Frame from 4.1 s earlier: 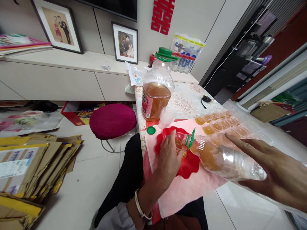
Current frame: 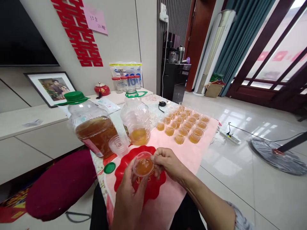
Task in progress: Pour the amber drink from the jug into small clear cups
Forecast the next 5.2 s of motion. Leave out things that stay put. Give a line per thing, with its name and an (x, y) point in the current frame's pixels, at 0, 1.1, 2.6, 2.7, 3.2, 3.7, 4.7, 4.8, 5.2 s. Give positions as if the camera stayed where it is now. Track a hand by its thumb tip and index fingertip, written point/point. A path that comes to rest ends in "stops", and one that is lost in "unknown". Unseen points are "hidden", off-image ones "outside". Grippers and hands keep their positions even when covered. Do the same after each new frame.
small clear plastic cup: (143, 166) (192, 147) stops
left hand: (145, 170)/(135, 159) (175, 199)/(179, 182) (174, 199)/(179, 182) (174, 199)/(179, 182) (174, 199)/(179, 182) (175, 200)/(181, 182) (115, 151)/(118, 152) (115, 151)/(117, 154) (118, 150)/(116, 152)
right hand: (147, 156)/(147, 161) (200, 140)/(196, 140) (199, 141)/(195, 142) (199, 141)/(196, 142) (200, 142)/(197, 142) (201, 151)/(197, 155) (176, 155)/(176, 163) stops

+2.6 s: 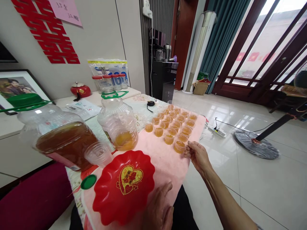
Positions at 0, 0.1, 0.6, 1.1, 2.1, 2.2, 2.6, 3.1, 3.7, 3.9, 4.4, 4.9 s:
small clear plastic cup: (99, 155) (99, 155) (99, 155) (99, 155) (99, 155) (99, 155) (99, 154) (95, 155) (116, 181) (126, 182) (125, 182) (131, 178)
left hand: (165, 205)/(169, 186) (164, 205)/(169, 187) (164, 205)/(169, 186) (165, 206)/(171, 186) (93, 162)/(98, 163) (93, 161)/(96, 165) (97, 160)/(95, 163) (87, 154)/(92, 154) (114, 190)/(118, 195) (121, 191)/(128, 190) (125, 190)/(132, 185) (130, 196)/(133, 171)
right hand: (188, 140)/(185, 141) (188, 140)/(185, 141) (189, 141)/(186, 141) (190, 151)/(187, 154) (165, 158)/(165, 166) (164, 158)/(165, 166) (164, 159)/(165, 165) (163, 158)/(165, 162) (154, 149)/(156, 148) (133, 133)/(138, 121) (122, 126)/(127, 115) (125, 117)/(130, 108)

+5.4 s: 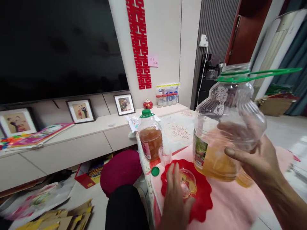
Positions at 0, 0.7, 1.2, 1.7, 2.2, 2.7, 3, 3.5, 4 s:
open clear jug with green handle: (226, 128) (238, 168) (247, 198) (242, 194) (236, 192) (233, 190) (234, 189) (232, 187) (229, 186)
left hand: (185, 201)/(177, 168) (192, 191)/(180, 166) (193, 190)/(181, 167) stops

